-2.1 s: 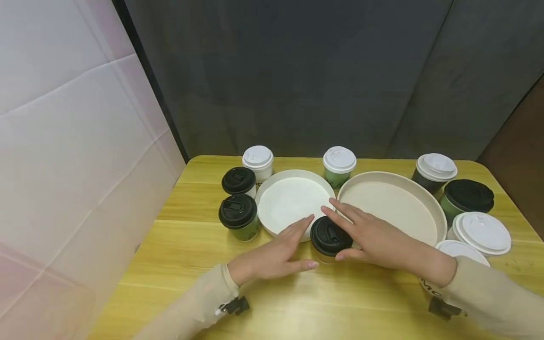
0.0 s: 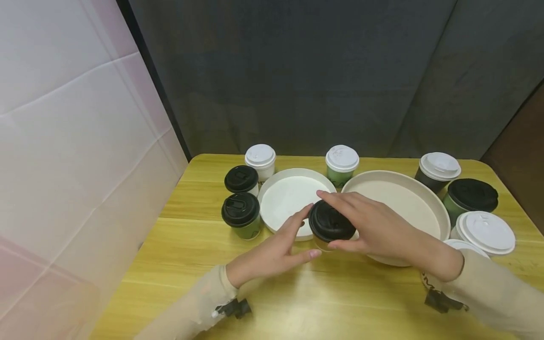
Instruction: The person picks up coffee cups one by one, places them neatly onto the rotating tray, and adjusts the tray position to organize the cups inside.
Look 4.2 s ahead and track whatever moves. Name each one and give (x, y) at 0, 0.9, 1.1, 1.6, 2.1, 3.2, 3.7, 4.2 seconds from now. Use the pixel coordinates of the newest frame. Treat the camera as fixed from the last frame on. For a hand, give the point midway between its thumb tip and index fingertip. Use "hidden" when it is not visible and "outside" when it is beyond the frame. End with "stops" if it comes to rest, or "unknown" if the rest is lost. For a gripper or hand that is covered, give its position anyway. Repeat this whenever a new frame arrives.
brown paper cup with black lid: (331, 225) (313, 204) (310, 203) (303, 200) (299, 204) (297, 209) stops
left hand: (304, 226) (288, 206) (286, 204) (280, 201) (277, 203) (275, 208) stops
right hand: (313, 220) (297, 203) (293, 202) (286, 199) (282, 202) (282, 207) stops

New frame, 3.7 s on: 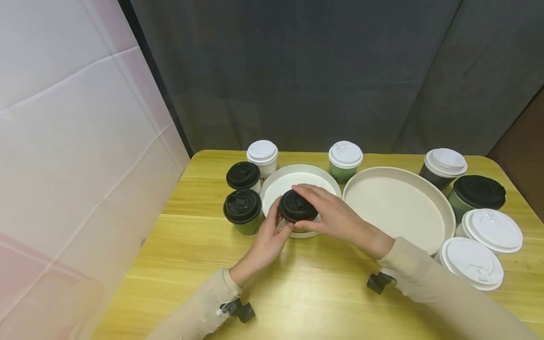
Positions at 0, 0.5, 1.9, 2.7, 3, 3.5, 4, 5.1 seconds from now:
brown paper cup with black lid: (298, 209) (298, 208) (270, 201) stops
left hand: (277, 206) (276, 207) (272, 238) (318, 257) (320, 251) (317, 254) (305, 258) (284, 256)
right hand: (283, 206) (283, 207) (319, 195) (321, 207) (319, 209) (319, 211) (316, 212) (311, 216)

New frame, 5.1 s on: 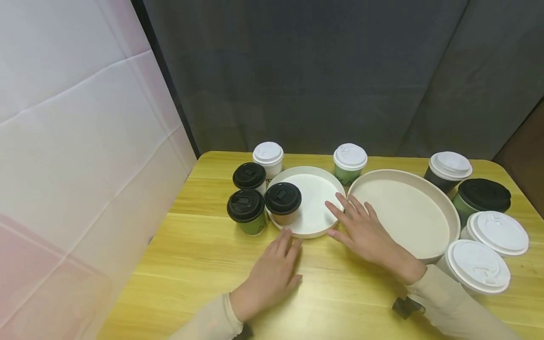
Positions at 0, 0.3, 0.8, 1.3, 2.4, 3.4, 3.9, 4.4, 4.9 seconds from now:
left hand: (288, 255) (283, 253) (284, 249) (280, 248) (271, 238) (254, 202) (245, 201) stops

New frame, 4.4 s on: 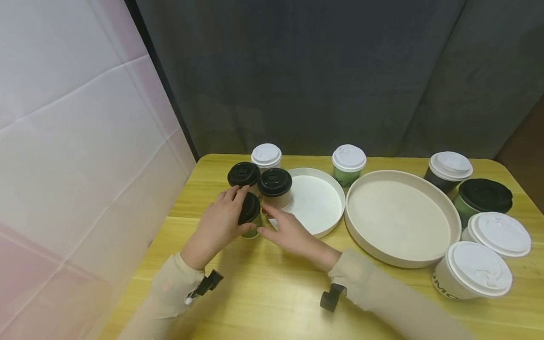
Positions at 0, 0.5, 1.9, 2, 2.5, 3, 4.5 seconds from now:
green paper cup with black lid: (247, 214) (248, 214) (250, 214) (252, 213) (259, 211) (268, 210) (295, 204)
left hand: (240, 206) (240, 206) (242, 203) (243, 202) (250, 202) (260, 200) (287, 197)
right hand: (249, 214) (249, 217) (248, 217) (248, 216) (254, 215) (263, 215) (288, 205)

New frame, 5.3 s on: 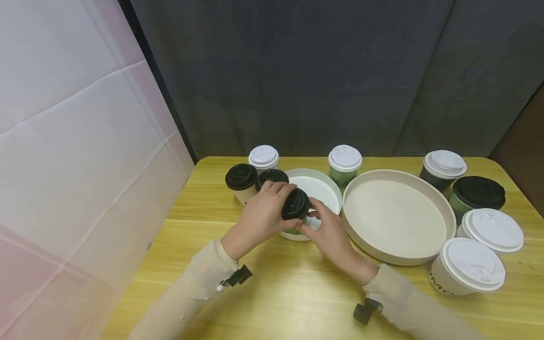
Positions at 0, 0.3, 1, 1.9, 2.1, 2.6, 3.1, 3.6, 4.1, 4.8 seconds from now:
left hand: (286, 203) (286, 205) (285, 205) (282, 203) (280, 202) (283, 201) (300, 216) (316, 238) (316, 248) (313, 254)
right hand: (287, 210) (288, 211) (288, 211) (289, 212) (290, 212) (301, 206) (318, 200) (321, 201) (321, 209) unknown

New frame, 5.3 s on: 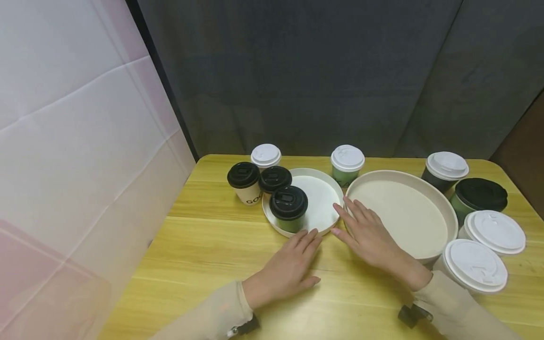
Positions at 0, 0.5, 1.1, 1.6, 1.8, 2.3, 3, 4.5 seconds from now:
left hand: (308, 256) (300, 259) (287, 253) (279, 247) (276, 246) (268, 241) (263, 232) (239, 172)

